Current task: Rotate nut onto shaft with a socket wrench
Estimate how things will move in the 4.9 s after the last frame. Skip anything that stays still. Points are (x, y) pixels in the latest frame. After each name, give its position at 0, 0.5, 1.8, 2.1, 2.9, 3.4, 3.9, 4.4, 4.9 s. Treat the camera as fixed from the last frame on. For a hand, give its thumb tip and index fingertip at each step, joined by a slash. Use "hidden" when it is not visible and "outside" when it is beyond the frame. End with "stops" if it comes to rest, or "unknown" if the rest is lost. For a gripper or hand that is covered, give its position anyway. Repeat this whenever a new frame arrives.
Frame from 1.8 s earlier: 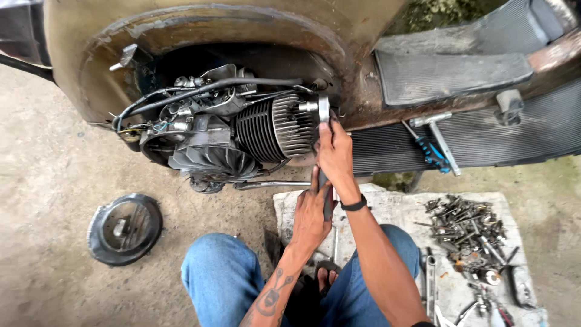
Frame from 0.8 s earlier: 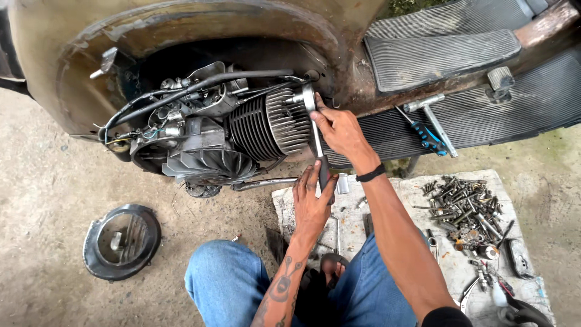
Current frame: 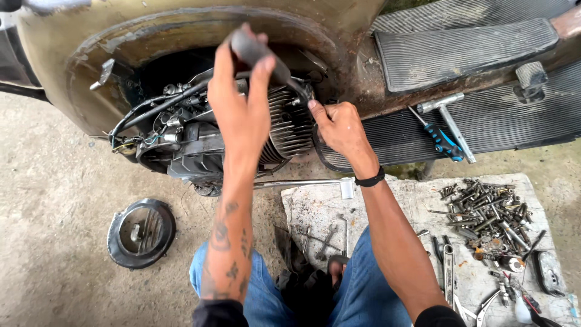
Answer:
ratchet wrench with black and red grip: (280, 73) (324, 152) (278, 84) (316, 143) (316, 149) (347, 175) (322, 231) (315, 256) (321, 260)
chrome socket: (297, 101) (304, 98) (300, 98) (302, 102) (301, 102) (324, 113) (296, 212) (295, 241) (242, 247)
left hand: (271, 57)/(247, 29) (335, 199)/(332, 197) (274, 74)/(249, 50) (330, 185)/(325, 178) (331, 199)/(330, 190) (349, 256)/(320, 189) (311, 220)/(306, 202) (298, 249)/(298, 234) (248, 247)/(252, 239)
right hand: (311, 103)/(335, 133) (319, 108)/(324, 122) (312, 105)/(318, 91) (318, 111)/(317, 86) (307, 103)/(322, 89) (352, 107)/(336, 115) (322, 203)/(305, 191) (329, 238)/(317, 222) (337, 235)/(322, 224)

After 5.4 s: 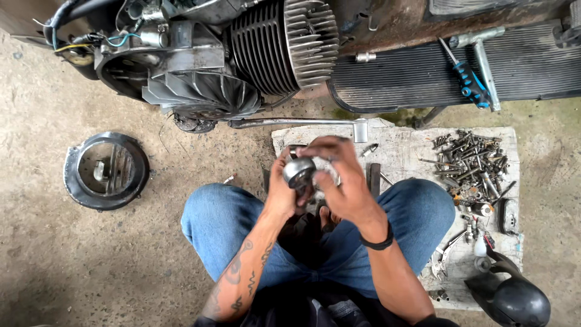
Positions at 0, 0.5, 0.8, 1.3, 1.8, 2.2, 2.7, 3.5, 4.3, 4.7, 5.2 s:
ratchet wrench with black and red grip: (296, 189) (293, 178) (291, 176) (292, 180) (295, 176) (298, 171) (302, 174) (307, 172) (310, 172) (311, 174) (310, 178)
chrome socket: (325, 169) (326, 126) (343, 11) (321, 10) (322, 8) (320, 5) (319, 8) (322, 10) (341, 67) (336, 69) (334, 68)
left hand: (305, 155)/(308, 162) (304, 155)/(303, 170) (293, 150)/(314, 152) (287, 149)/(308, 173) (294, 145)/(310, 171) (298, 143)/(311, 171) (300, 145)/(314, 170) (305, 146)/(317, 170) (311, 145)/(323, 170) stops
right hand: (321, 166)/(309, 147) (332, 128)/(335, 113) (348, 19)/(351, 3) (328, 13)/(334, 3) (331, 5)/(334, 2) (329, 1)/(336, 16) (327, 5)/(329, 6) (324, 9)/(329, 5) (343, 72)/(352, 55) (337, 74)/(341, 60) (341, 67)/(336, 71)

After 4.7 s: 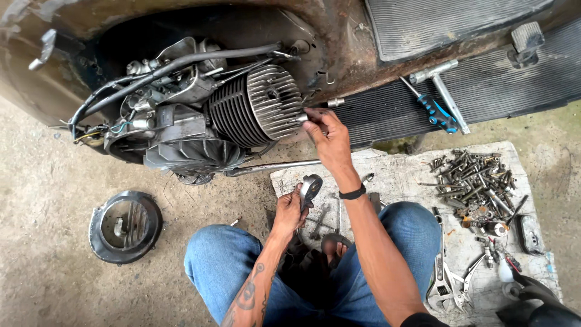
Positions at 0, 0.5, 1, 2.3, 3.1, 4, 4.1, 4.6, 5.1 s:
ratchet wrench with black and red grip: (300, 211) (298, 214) (291, 217) (296, 205) (303, 222) (307, 257) (309, 259) (316, 258) (316, 267)
chrome socket: (302, 118) (302, 117) (296, 117) (302, 115) (300, 195) (297, 225) (295, 225) (295, 231) (300, 235)
left hand: (298, 184)/(312, 207) (297, 185)/(310, 208) (292, 188)/(304, 211) (295, 179)/(311, 202) (301, 196)/(301, 177) (289, 222)/(293, 214) (291, 223)/(293, 215) (297, 231)/(295, 222) (307, 240)/(299, 224)
right hand: (304, 122)/(306, 110) (307, 116)/(305, 118) (299, 114)/(300, 117) (304, 111)/(302, 123) (316, 193)/(308, 189) (330, 235)/(309, 238) (330, 236)/(309, 241) (331, 236)/(316, 248) (338, 236)/(326, 256)

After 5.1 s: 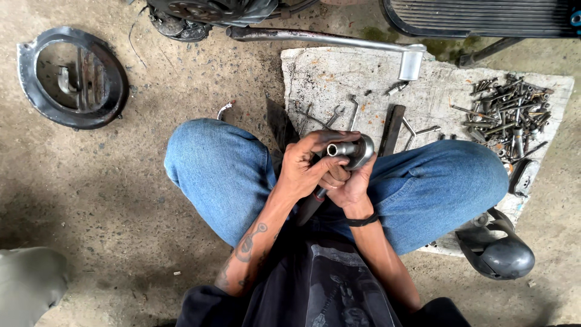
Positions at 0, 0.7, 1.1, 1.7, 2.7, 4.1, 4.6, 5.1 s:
ratchet wrench with black and red grip: (331, 182) (343, 175) (423, 123) outside outside hidden outside outside
chrome socket: (340, 150) (333, 135) (418, 27) outside outside outside outside outside
left hand: (348, 157)/(343, 135) (339, 142)/(337, 127) (422, 40)/(417, 17) (443, 98)/(436, 75) (426, 88)/(409, 50) unknown
right hand: (368, 152)/(346, 171) (365, 140)/(333, 148) (443, 83)/(467, 36) outside outside outside outside outside

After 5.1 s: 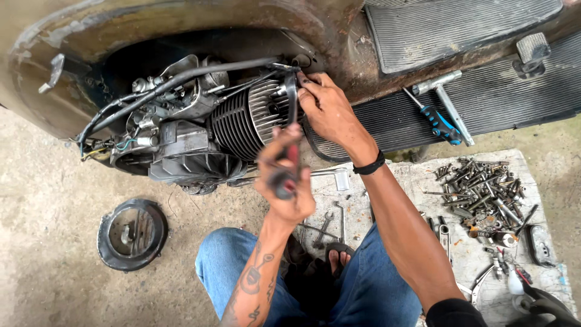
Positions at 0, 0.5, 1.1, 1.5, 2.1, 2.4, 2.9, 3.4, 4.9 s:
ratchet wrench with black and red grip: (290, 134) (285, 125) (307, 144) (300, 138) (307, 143) (309, 143) (305, 144) (301, 141) (323, 182)
chrome socket: (281, 91) (284, 91) (281, 91) (281, 90) (280, 91) (279, 93) (281, 93) (279, 91) (305, 133)
left hand: (306, 164)/(292, 160) (305, 155)/(293, 148) (349, 192)/(332, 186) (328, 175)/(325, 178) (340, 181)/(334, 181) (348, 189)/(336, 176) (338, 192)/(332, 187) (327, 184)/(322, 183) (337, 216)/(337, 213)
right hand: (302, 92)/(296, 80) (302, 95)/(301, 77) (313, 108)/(300, 78) (309, 103)/(300, 79) (300, 100)/(299, 80) (293, 102)/(299, 80) (290, 93)/(302, 78) (289, 86)/(302, 80) (311, 133)/(323, 119)

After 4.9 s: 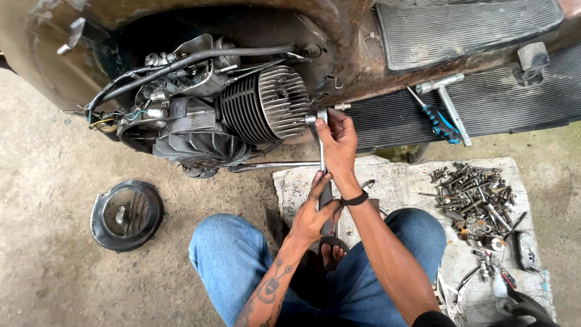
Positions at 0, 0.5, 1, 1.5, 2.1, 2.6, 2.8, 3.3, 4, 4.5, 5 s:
ratchet wrench with black and red grip: (325, 169) (328, 164) (324, 164) (305, 106) (324, 165) (321, 169) (316, 160) (316, 165) (322, 169) (314, 156) (320, 161)
left hand: (336, 203)/(336, 199) (350, 196)/(342, 185) (354, 214)/(348, 195) (314, 94)/(308, 126) (347, 199)/(342, 196) (346, 212)/(334, 210) (335, 191)/(331, 193) (338, 199)/(333, 201) (349, 208)/(336, 211) (332, 182)/(325, 191) (341, 199)/(338, 199)
right hand: (317, 120)/(329, 108) (321, 128)/(325, 111) (323, 118)/(323, 124) (326, 115)/(332, 146) (316, 126)/(318, 113) (319, 124)/(319, 115) (320, 119)/(325, 140) (318, 124)/(319, 131) (316, 126)/(319, 113) (317, 114)/(323, 139) (316, 131)/(314, 108)

